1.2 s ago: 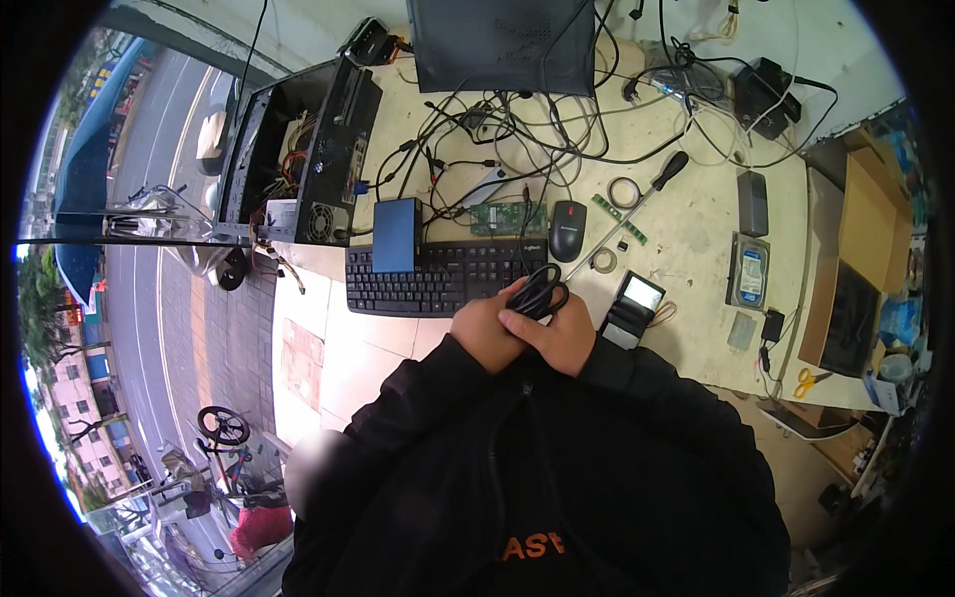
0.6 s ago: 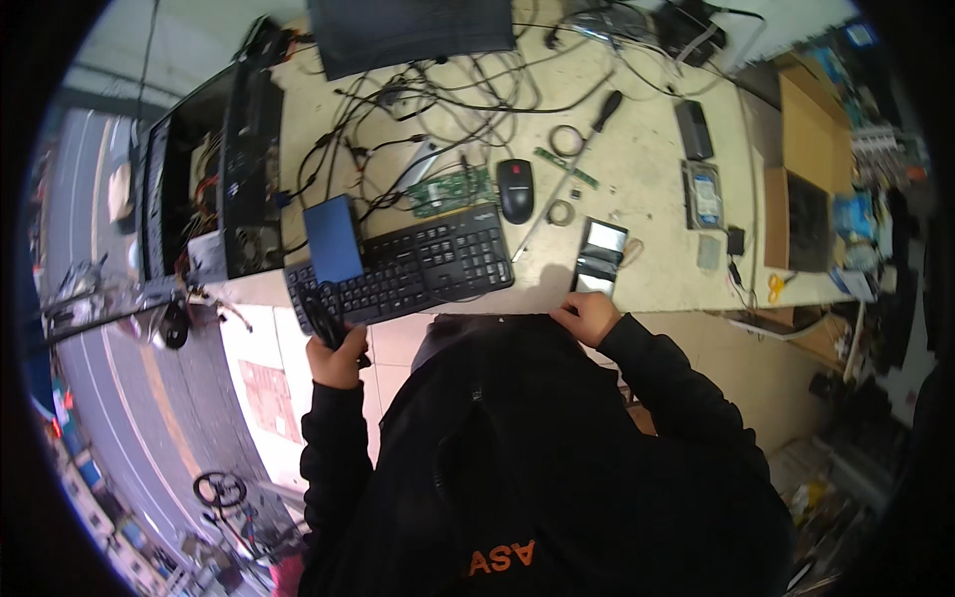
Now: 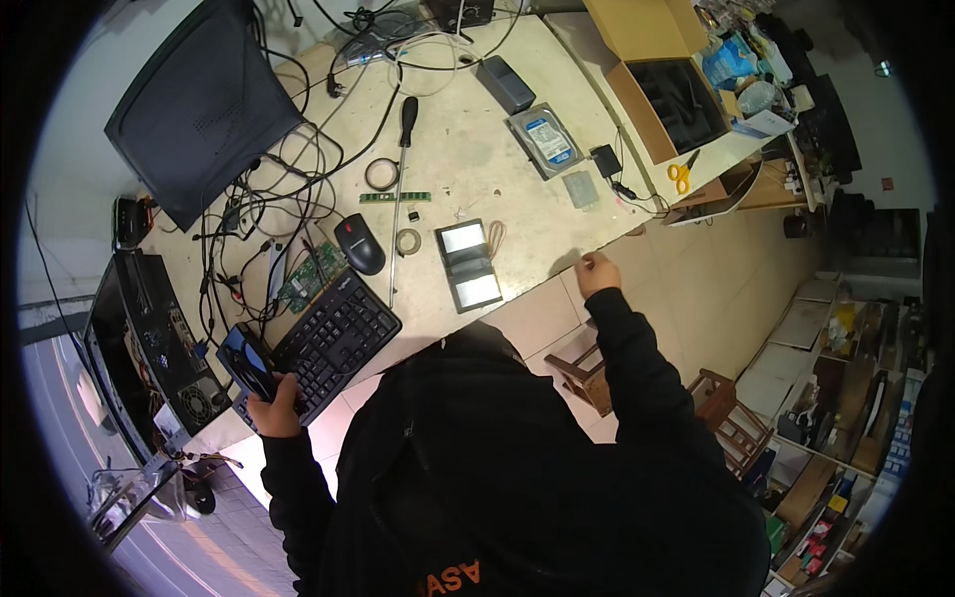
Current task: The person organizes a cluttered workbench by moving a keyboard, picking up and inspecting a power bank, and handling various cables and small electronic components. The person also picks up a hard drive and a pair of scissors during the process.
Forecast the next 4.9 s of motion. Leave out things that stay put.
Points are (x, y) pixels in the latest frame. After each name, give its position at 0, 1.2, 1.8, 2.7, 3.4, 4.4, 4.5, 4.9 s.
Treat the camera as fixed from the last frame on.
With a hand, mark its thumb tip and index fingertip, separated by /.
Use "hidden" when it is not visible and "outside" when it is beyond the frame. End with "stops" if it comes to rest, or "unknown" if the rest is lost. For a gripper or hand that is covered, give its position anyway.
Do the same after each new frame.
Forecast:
coiled black power cable: (254, 373) (272, 437) (274, 323) (266, 323) (285, 318) (377, 365) (377, 365) (336, 368)
small dark tape roll: (407, 242) (412, 242) hidden hidden (334, 330) (330, 343) (329, 343) hidden
left hand: (289, 375)/(286, 381) (300, 424)/(297, 425) (295, 339)/(278, 332) (291, 351)/(271, 326) (304, 340)/(285, 330) (381, 382)/(379, 365) (381, 381)/(380, 367) (334, 399)/(321, 386)
right hand: (575, 260)/(583, 260) (416, 262)/(415, 250) (315, 363)/(316, 345) (294, 329)/(292, 327) (320, 358)/(311, 336) (332, 365)/(301, 358) (334, 371)/(304, 369) (317, 357)/(314, 355)

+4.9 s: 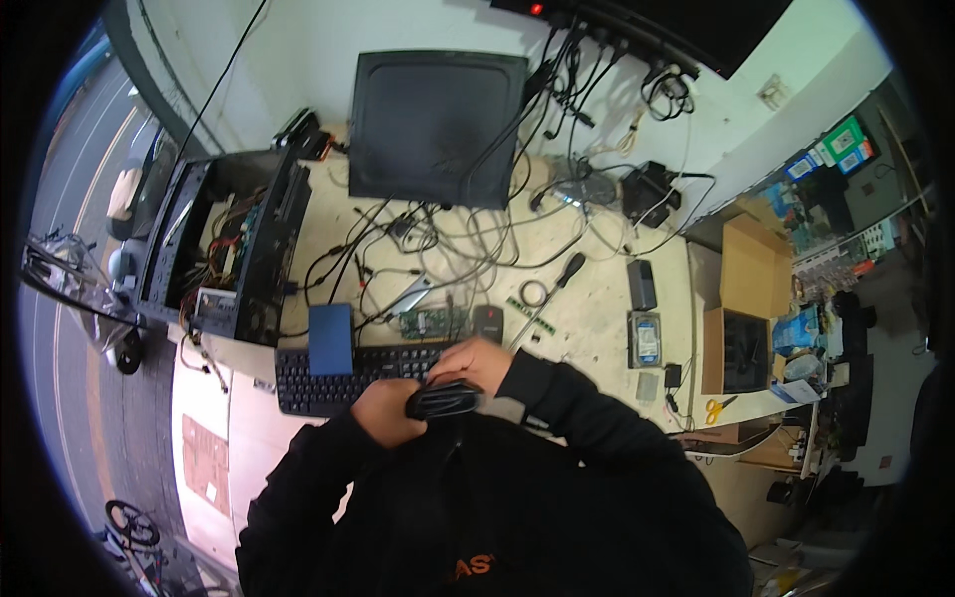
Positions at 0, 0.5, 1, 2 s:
coiled black power cable: (443, 400) (438, 346) (426, 356) (450, 378)
left hand: (424, 419)/(416, 403) (425, 368)/(406, 328) (425, 391)/(426, 343) (446, 394)/(448, 374)
right hand: (437, 382)/(431, 379) (428, 374)/(426, 378) (431, 384)/(423, 376) (452, 397)/(463, 402)

